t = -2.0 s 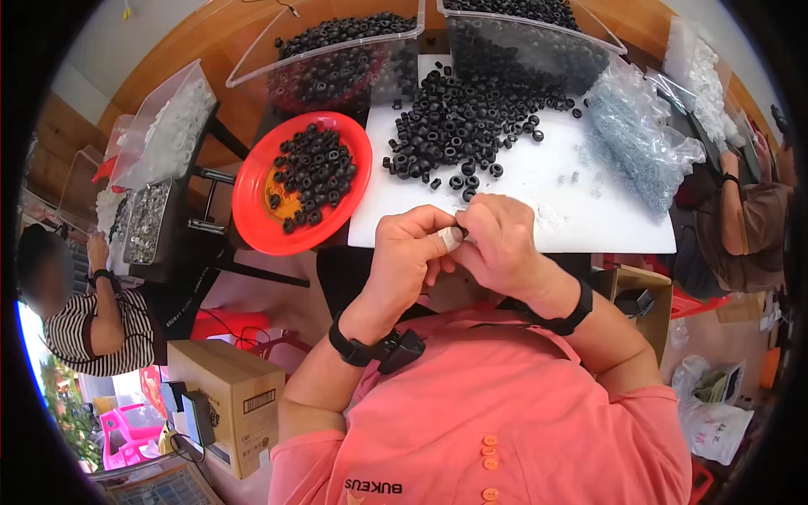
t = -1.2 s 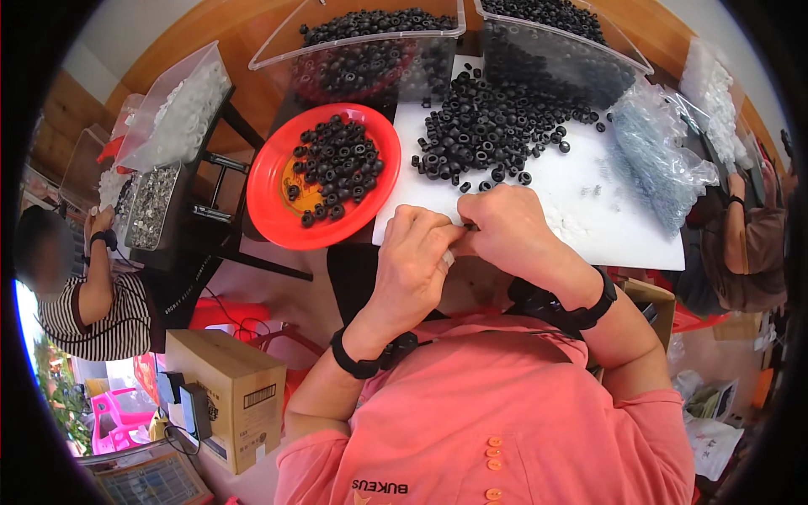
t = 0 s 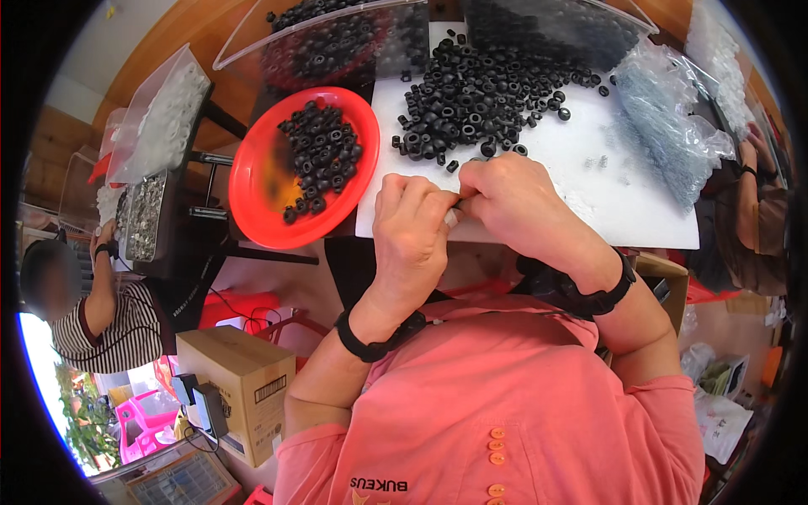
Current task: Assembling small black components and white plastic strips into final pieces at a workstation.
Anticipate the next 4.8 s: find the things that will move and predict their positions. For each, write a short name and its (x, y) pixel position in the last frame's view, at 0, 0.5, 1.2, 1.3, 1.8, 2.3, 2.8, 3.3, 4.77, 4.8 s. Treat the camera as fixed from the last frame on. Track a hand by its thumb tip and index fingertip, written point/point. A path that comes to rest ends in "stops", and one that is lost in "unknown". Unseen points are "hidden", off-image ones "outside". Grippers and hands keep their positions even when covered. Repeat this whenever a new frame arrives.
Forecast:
small metal spring: hidden hidden hidden hidden hidden hidden hidden (599, 161) (565, 169) (565, 169)
left hand: (448, 212)/(457, 199) (452, 218)/(457, 204) (444, 187)/(446, 169) (472, 191)/(475, 174) (473, 189)/(483, 175) (460, 189)/(479, 168) (563, 190)/(574, 175) (562, 159)/(565, 158) (556, 162)/(555, 173) (555, 159)/(555, 172)
right hand: (473, 199)/(476, 200) (469, 207)/(480, 203) (598, 172)/(602, 167) (621, 171)/(625, 166) (598, 160)/(595, 154) (598, 168)/(594, 165) (596, 171)/(595, 163) (605, 168)/(607, 161) (579, 172)/(581, 155) (578, 174)/(580, 156)

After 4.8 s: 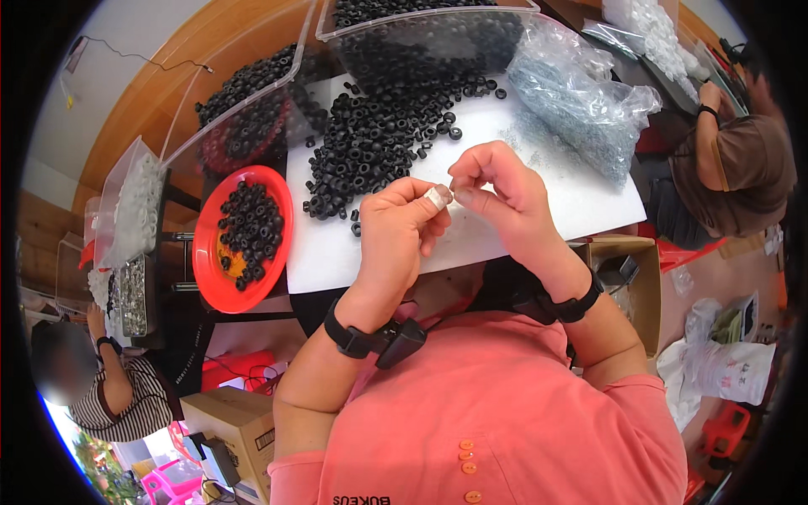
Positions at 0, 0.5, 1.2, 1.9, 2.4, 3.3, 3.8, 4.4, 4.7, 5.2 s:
round black plastic bead: hidden hidden hidden (360, 223) (358, 233) (355, 252) (355, 253) (322, 252) (314, 254) (320, 244)
small metal spring: (452, 191) (435, 210) (410, 239) hidden hidden (359, 241) (350, 245) hidden hidden hidden
small black plastic plunger: hidden hidden hidden hidden hidden hidden hidden (348, 215) (365, 252) (353, 243)
left hand: (442, 184)/(447, 196) (422, 207)/(429, 212) (394, 232)/(407, 234) (363, 234)/(354, 220) (340, 245)/(341, 237) (346, 255)/(355, 238) (342, 255)/(349, 242) (313, 258)/(320, 238) (307, 259)/(314, 238) (312, 249)/(320, 229)
right hand: (466, 191)/(461, 174) (467, 181)/(454, 169) (418, 242)/(412, 233) (431, 222)/(434, 214) (429, 228)/(431, 221) (370, 242)/(368, 237) (357, 263)/(351, 250) (359, 223)/(361, 215) (372, 247)/(371, 241) (366, 244)/(363, 238)

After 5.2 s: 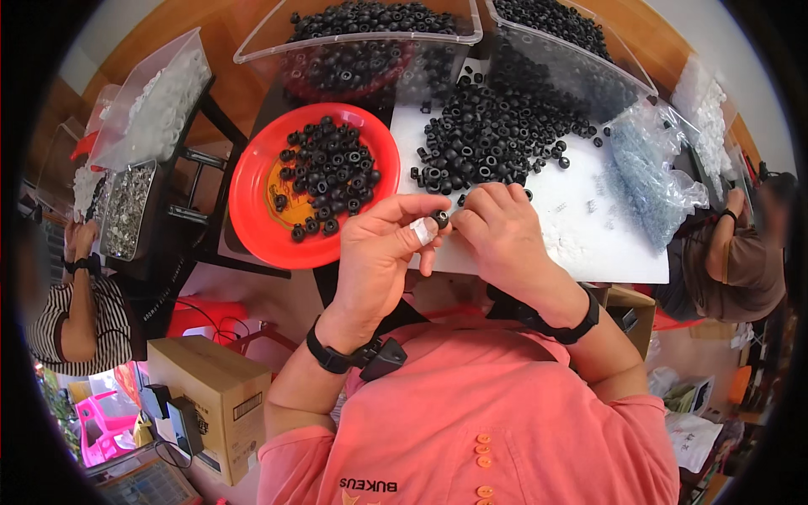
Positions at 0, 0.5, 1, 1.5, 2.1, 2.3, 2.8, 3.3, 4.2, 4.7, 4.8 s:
round black plastic bead: (439, 220) (456, 231) (468, 233) (470, 236) (475, 242) (476, 246) (475, 247) (473, 249) (466, 259) hidden hidden
small black plastic plunger: (465, 229) (468, 215) (473, 223) (476, 228) (482, 234) (482, 238) (480, 240) (477, 244) hidden hidden hidden
left hand: (430, 222)/(441, 203) (448, 233)/(459, 217) (463, 236)/(466, 221) (467, 237)/(467, 227) (472, 242)/(472, 231) (473, 246)/(474, 234) (470, 247)/(472, 236) (465, 248)/(468, 239) (459, 257)/(465, 259) (379, 129)/(362, 102) (371, 30)/(373, 26)
right hand: (463, 233)/(465, 226) (475, 217)/(475, 207) (480, 227)/(478, 221) (487, 230)/(487, 224) (491, 238)/(489, 232) (491, 241)/(490, 234) (485, 247)/(489, 237) (482, 258)/(489, 245) (457, 268)/(473, 255) (449, 332)/(441, 305) (416, 375)/(390, 346)

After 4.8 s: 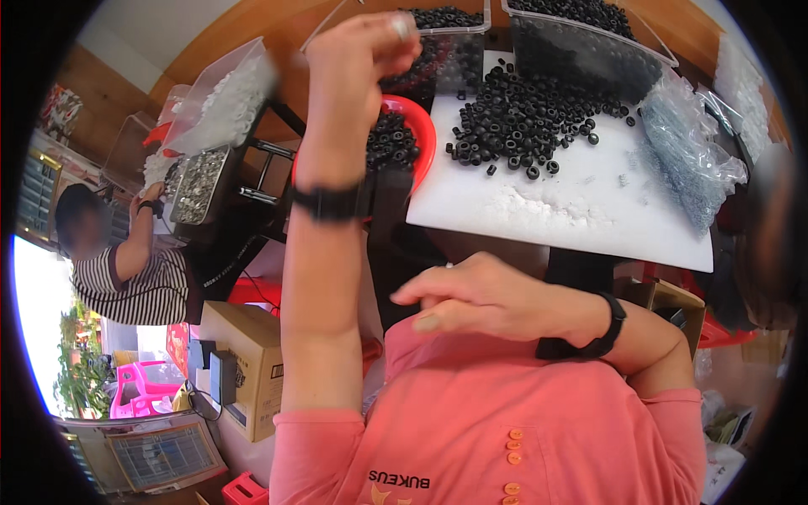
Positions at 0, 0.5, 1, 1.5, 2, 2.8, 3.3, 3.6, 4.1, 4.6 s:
left hand: (393, 31)/(397, 28) outside outside (395, 33)/(390, 30) (443, 81)/(442, 78) (522, 111)/(520, 103) (459, 144)/(455, 138) (493, 194)/(496, 188) (525, 176)/(525, 169) (508, 190)/(510, 184)
right hand: (429, 315)/(412, 291) (382, 244)/(326, 238) (379, 480)/(325, 419) outside/(379, 504) outside (338, 216)/(322, 217) (450, 359)/(446, 348) (590, 186)/(584, 185) (618, 179)/(619, 175) (595, 183)/(595, 180)

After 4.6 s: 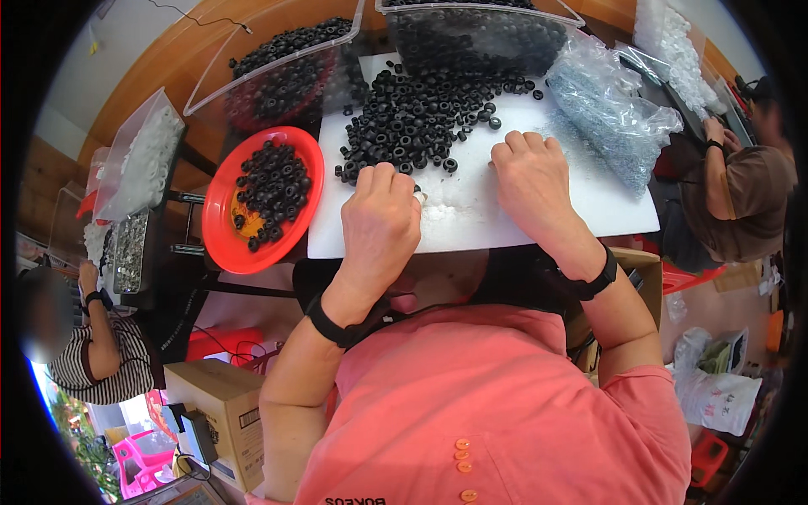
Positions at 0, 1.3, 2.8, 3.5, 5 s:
round black plastic bead: hidden (394, 201) (360, 224) (412, 213) (419, 212)
left hand: (408, 200)/(407, 195) (385, 202)/(393, 190) (349, 226)/(360, 212) (405, 214)/(413, 198) (414, 217)/(423, 201)
right hand: (505, 170)/(505, 167) (498, 169)/(498, 165) (404, 191)/(403, 187) (499, 185)/(502, 182) (472, 195)/(477, 188)

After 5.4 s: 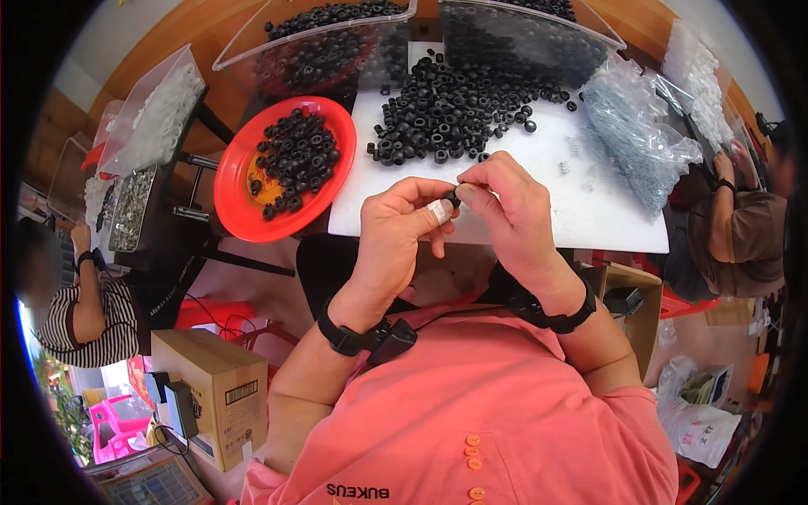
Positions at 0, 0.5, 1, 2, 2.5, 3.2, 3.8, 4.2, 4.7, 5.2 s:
round black plastic bead: (452, 198) (446, 194) (444, 195) (445, 198) (444, 196) (451, 210) (450, 215) (452, 222) (416, 219) hidden
left hand: (447, 200)/(454, 190) (442, 197)/(449, 187) (439, 197)/(447, 187) (439, 200)/(444, 189) (435, 193)/(442, 185) (441, 207)/(452, 215) (443, 211)/(453, 217) (439, 217)/(443, 223) (406, 213)/(419, 220) (291, 161)/(284, 142)
right hand: (463, 190)/(472, 186) (461, 185)/(466, 187) (455, 191)/(464, 189) (452, 207)/(467, 197) (446, 212)/(461, 202) (448, 217)/(467, 208) (451, 221)/(464, 210) (436, 231)/(456, 216) (411, 225)/(427, 217) (523, 176)/(531, 163)

